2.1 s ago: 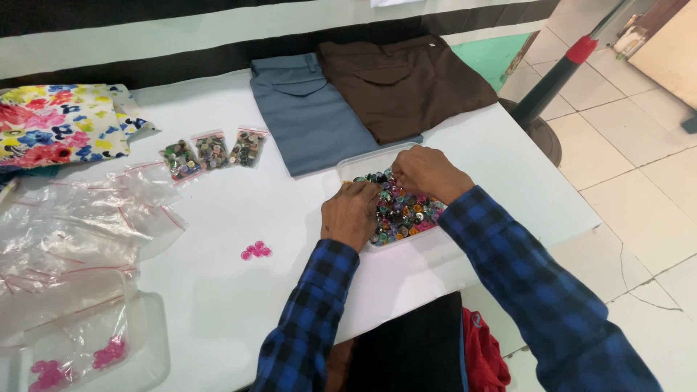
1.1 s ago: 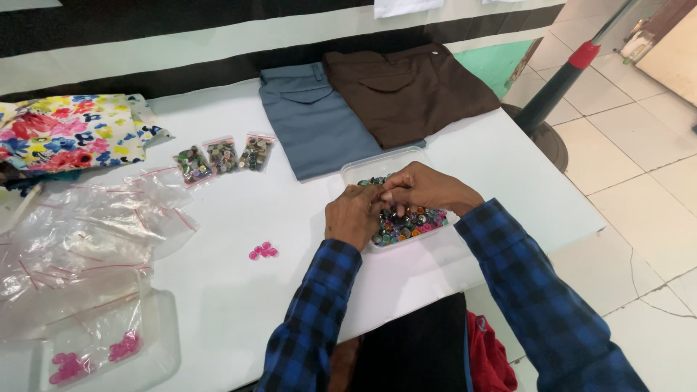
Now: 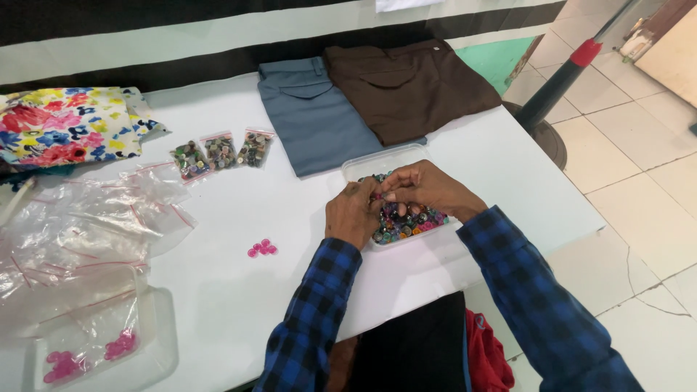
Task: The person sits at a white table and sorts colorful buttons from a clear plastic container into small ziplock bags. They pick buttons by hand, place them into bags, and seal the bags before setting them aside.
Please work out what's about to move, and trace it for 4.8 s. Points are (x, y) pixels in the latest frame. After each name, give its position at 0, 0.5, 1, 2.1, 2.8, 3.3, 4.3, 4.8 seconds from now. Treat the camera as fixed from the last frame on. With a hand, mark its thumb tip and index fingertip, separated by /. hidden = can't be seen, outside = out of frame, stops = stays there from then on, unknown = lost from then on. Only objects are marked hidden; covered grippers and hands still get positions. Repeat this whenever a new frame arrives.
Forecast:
few pink buttons: hidden hidden hidden hidden (379, 193) (329, 234) (263, 271) hidden
left hand: (380, 204)/(377, 196) (377, 199)/(375, 192) (373, 192)/(372, 186) (373, 191)/(371, 187) (382, 194)/(376, 197) (324, 242)/(320, 243) (263, 269)/(247, 256) (260, 277)/(250, 251)
right hand: (388, 200)/(383, 193) (391, 210)/(387, 209) (382, 206)/(382, 205) (391, 194)/(389, 191) (385, 195)/(383, 185) (327, 237)/(318, 228) (269, 271)/(261, 241) (271, 272)/(260, 245)

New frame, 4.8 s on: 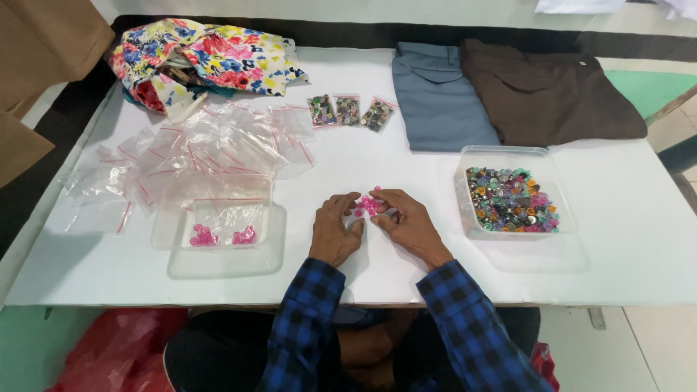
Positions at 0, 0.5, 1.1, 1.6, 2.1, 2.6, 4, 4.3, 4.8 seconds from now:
small clear ziplock bag: (292, 149) (292, 149) (292, 149) (292, 149) (292, 149) (292, 149) (292, 149) (298, 145) (312, 151)
left hand: (361, 222)/(360, 197) (360, 219)/(361, 193) (359, 219)/(363, 195) (359, 216)/(357, 190) (359, 216)/(359, 190) (360, 216)/(360, 191) (315, 190)/(310, 176) (300, 196)/(293, 171) (311, 184)/(295, 172)
right hand: (375, 220)/(373, 193) (375, 219)/(371, 195) (370, 216)/(368, 189) (368, 214)/(376, 179) (382, 197)/(369, 183) (382, 197)/(371, 186) (360, 194)/(364, 179) (309, 168)/(304, 153) (330, 153)/(319, 143)

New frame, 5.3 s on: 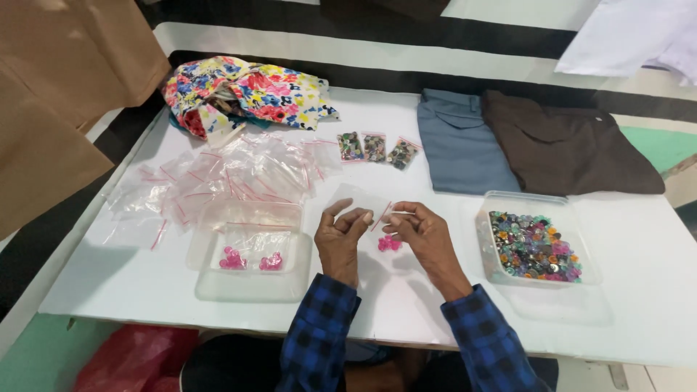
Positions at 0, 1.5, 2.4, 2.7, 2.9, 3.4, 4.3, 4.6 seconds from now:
small clear ziplock bag: (363, 208) (398, 230) (396, 273) (386, 262) (369, 259) (377, 260) (371, 258) (369, 259)
left hand: (370, 216)/(349, 200) (386, 231)/(390, 219) (390, 267)/(394, 255) (376, 258)/(378, 256) (360, 256)/(363, 254) (374, 255)/(377, 251) (366, 251)/(370, 245) (360, 251)/(365, 247)
right hand: (392, 219)/(391, 208) (419, 242)/(410, 241) (415, 263)/(411, 266) (401, 252)/(401, 257) (408, 242)/(405, 233) (407, 244)/(401, 240) (413, 236)/(407, 233) (395, 246)/(391, 233)

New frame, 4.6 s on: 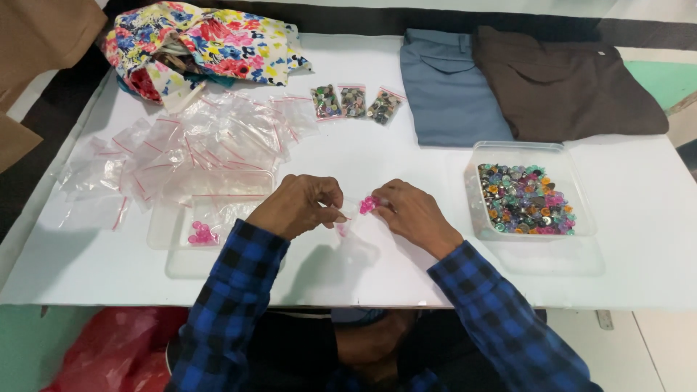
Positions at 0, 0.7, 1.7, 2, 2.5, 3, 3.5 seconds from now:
cluster of pink buttons: (368, 205) (363, 205) (346, 225) (348, 228) (349, 228) (334, 225) (343, 228)
left hand: (335, 218)/(341, 212) (347, 217)/(353, 208) (338, 215)/(340, 205) (340, 216)/(342, 208) (343, 218)/(343, 209) (327, 215)/(327, 207) (344, 219)/(334, 212)
right hand: (377, 209)/(372, 195) (368, 203)/(362, 200) (379, 207)/(374, 202) (388, 205)/(383, 201) (361, 200)/(348, 188) (358, 211)/(351, 205) (345, 206)/(337, 205)

